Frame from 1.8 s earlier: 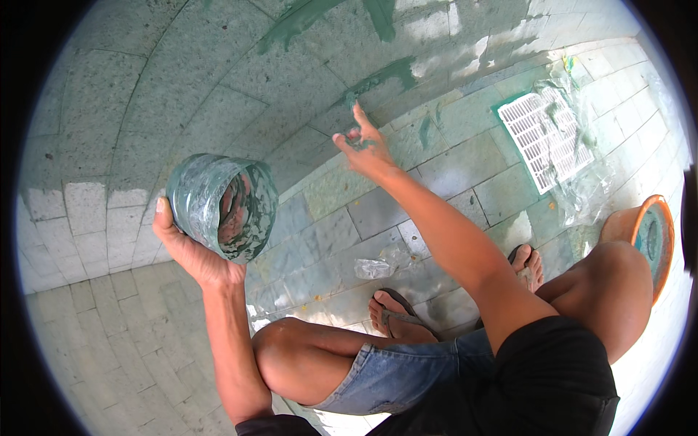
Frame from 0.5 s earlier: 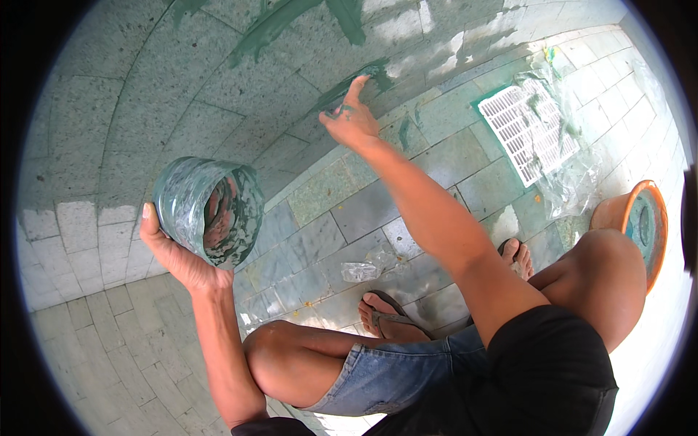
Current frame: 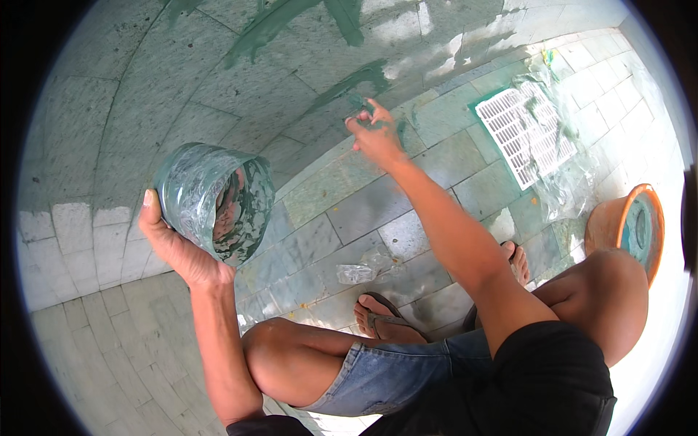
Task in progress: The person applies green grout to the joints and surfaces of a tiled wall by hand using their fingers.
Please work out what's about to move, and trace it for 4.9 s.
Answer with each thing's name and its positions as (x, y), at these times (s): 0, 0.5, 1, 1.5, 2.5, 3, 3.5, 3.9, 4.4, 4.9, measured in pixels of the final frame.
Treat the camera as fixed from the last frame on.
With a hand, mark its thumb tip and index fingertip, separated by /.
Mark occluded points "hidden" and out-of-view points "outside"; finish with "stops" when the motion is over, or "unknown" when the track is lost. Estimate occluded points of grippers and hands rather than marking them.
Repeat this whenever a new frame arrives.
cut plastic bottle cup of green grout: (215, 203) (207, 216) (208, 217) (206, 220) (204, 227) (201, 231) (200, 237) (199, 240) (199, 237) (197, 244)
left hand: (147, 195)/(181, 167) (141, 212)/(174, 183) (139, 213)/(173, 181) (139, 217)/(171, 188) (135, 223)/(167, 193) (131, 230)/(162, 197) (130, 234)/(162, 199) (128, 237)/(160, 202) (126, 234)/(160, 197) (127, 242)/(159, 206)
right hand: (343, 125)/(375, 98) (374, 54)/(370, 65) (375, 106)/(400, 72) (344, 118)/(375, 81) (336, 137)/(360, 96) (319, 153)/(338, 107) (313, 155)/(335, 111) (302, 158)/(326, 113) (321, 139)/(354, 100) (288, 171)/(313, 127)

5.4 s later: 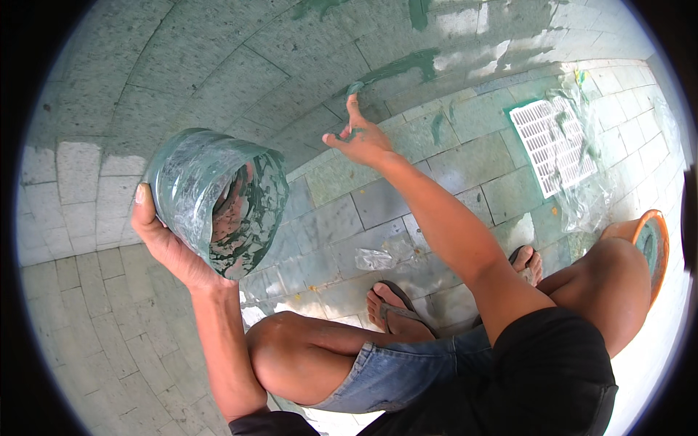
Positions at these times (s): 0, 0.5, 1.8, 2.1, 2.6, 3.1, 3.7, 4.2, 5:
cut plastic bottle cup of green grout: (217, 201) (219, 198) (215, 198) (212, 204) (218, 190) (221, 185) (248, 150) (233, 165) (226, 160)
left hand: (136, 188)/(182, 152) (138, 184)/(182, 151) (136, 186)/(180, 152) (135, 193)/(176, 161) (139, 178)/(182, 147) (149, 167)/(193, 141) (184, 132)/(229, 116) (173, 139)/(207, 127) (154, 149)/(202, 123)
right hand: (326, 142)/(356, 98) (332, 133)/(362, 89) (361, 114)/(392, 73) (326, 156)/(332, 111) (409, 117)/(436, 95) (385, 142)/(396, 108) (295, 220)/(290, 185) (279, 244)/(294, 229) (327, 213)/(275, 172)

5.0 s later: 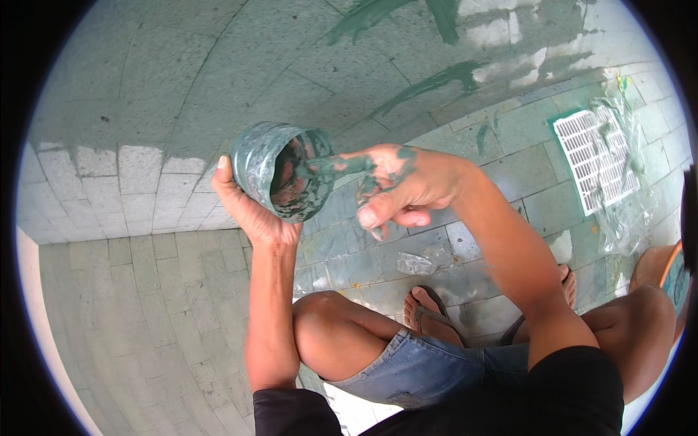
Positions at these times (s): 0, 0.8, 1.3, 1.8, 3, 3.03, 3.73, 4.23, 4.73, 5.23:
cut plastic bottle cup of green grout: (282, 171) (268, 186) (273, 188) (270, 191) (271, 193) (272, 193) (270, 194) (275, 192) stops
left hand: (218, 160)/(260, 138) (212, 175)/(244, 153) (214, 174)/(247, 154) (211, 176)/(245, 157) (211, 177)/(244, 160) (210, 178)/(244, 160) (208, 180)/(245, 161) (212, 177)/(248, 158) stops
right hand: (363, 222)/(324, 184) (430, 127)/(463, 105) (430, 131)/(459, 107) (417, 137)/(447, 108) (415, 140)/(445, 112) (413, 141)/(442, 113) (447, 119)/(477, 99) (404, 155)/(427, 121) (444, 122)/(469, 103) (441, 125)/(472, 101)

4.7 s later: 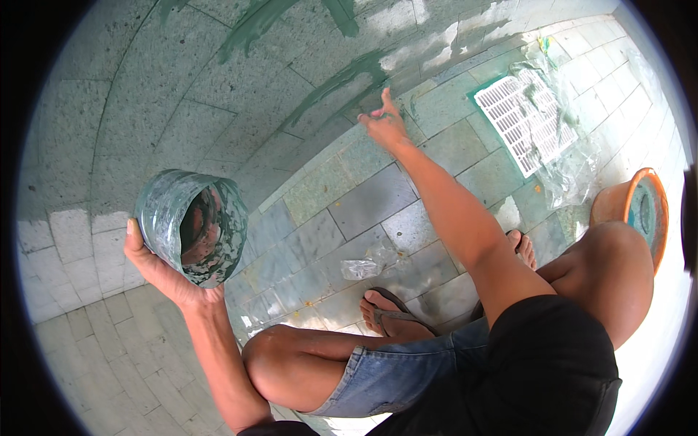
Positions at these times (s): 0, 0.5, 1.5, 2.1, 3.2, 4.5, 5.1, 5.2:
cut plastic bottle cup of green grout: (192, 227) (192, 228) (189, 233) (197, 224) (192, 231) (214, 218) (220, 220) (219, 220)
left hand: (127, 224)/(159, 198) (127, 226)/(157, 199) (124, 229)/(154, 204) (128, 223)/(163, 194) (127, 228)/(162, 197) (162, 225)/(180, 188) (177, 221)/(179, 186) (174, 222)/(177, 187)
right hand: (360, 119)/(384, 94) (356, 122)/(386, 92) (296, 130)/(319, 102) (343, 85)/(367, 44) (292, 150)/(289, 101) (245, 318)/(270, 280) (254, 313)/(280, 276) (249, 312)/(277, 277)

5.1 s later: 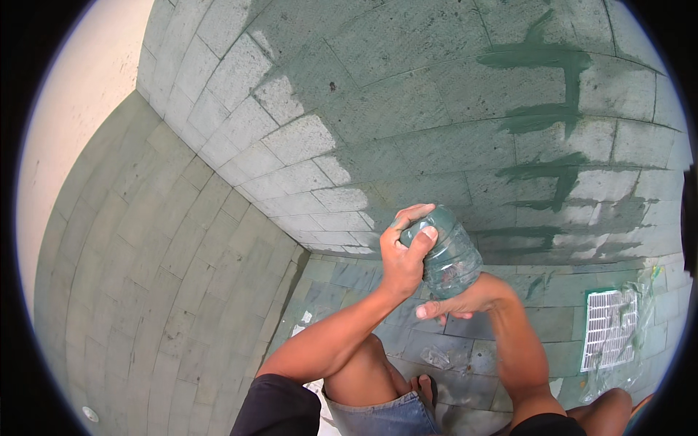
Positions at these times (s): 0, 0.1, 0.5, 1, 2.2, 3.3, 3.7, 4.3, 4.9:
cut plastic bottle cup of green grout: (445, 253) (444, 253) (436, 249) (401, 227) (408, 232) (412, 236) (412, 235) (413, 237) (417, 228)
left hand: (429, 231)/(432, 213) (426, 229)/(430, 212) (411, 224)/(420, 207) (362, 200)/(390, 195) (374, 199)/(401, 197) (372, 200)/(399, 200) (376, 200)/(402, 201) (379, 201)/(405, 200) (386, 199)/(410, 202)
right hand: (418, 312)/(433, 309) (418, 309)/(433, 307) (417, 304)/(430, 304) (490, 259)/(483, 230) (506, 227)/(541, 215) (488, 229)/(523, 210) (496, 237)/(531, 219) (466, 241)/(498, 216) (473, 253)/(496, 218)

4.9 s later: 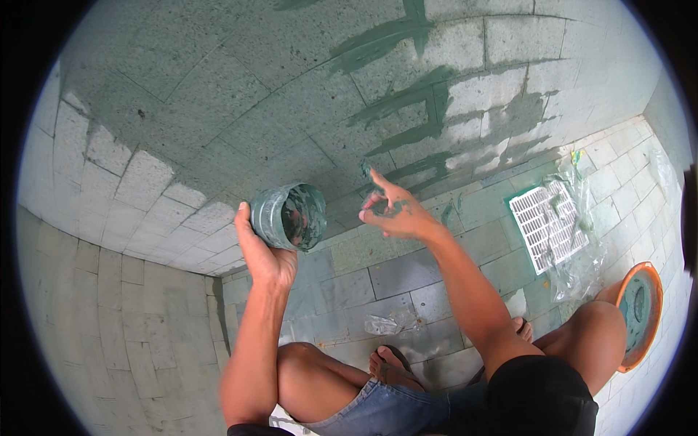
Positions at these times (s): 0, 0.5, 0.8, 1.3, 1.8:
cut plastic bottle cup of green grout: (288, 217) (295, 186) (323, 184) (382, 202) (343, 272)
left hand: (242, 203)/(270, 193) (257, 174)/(271, 170) (284, 174)/(308, 166) (339, 193)/(352, 193) (334, 253)/(342, 255)
right hand: (361, 216)/(374, 168) (348, 279)/(324, 222) (385, 259)/(378, 174) (420, 269)/(402, 210) (634, 226)/(641, 220)

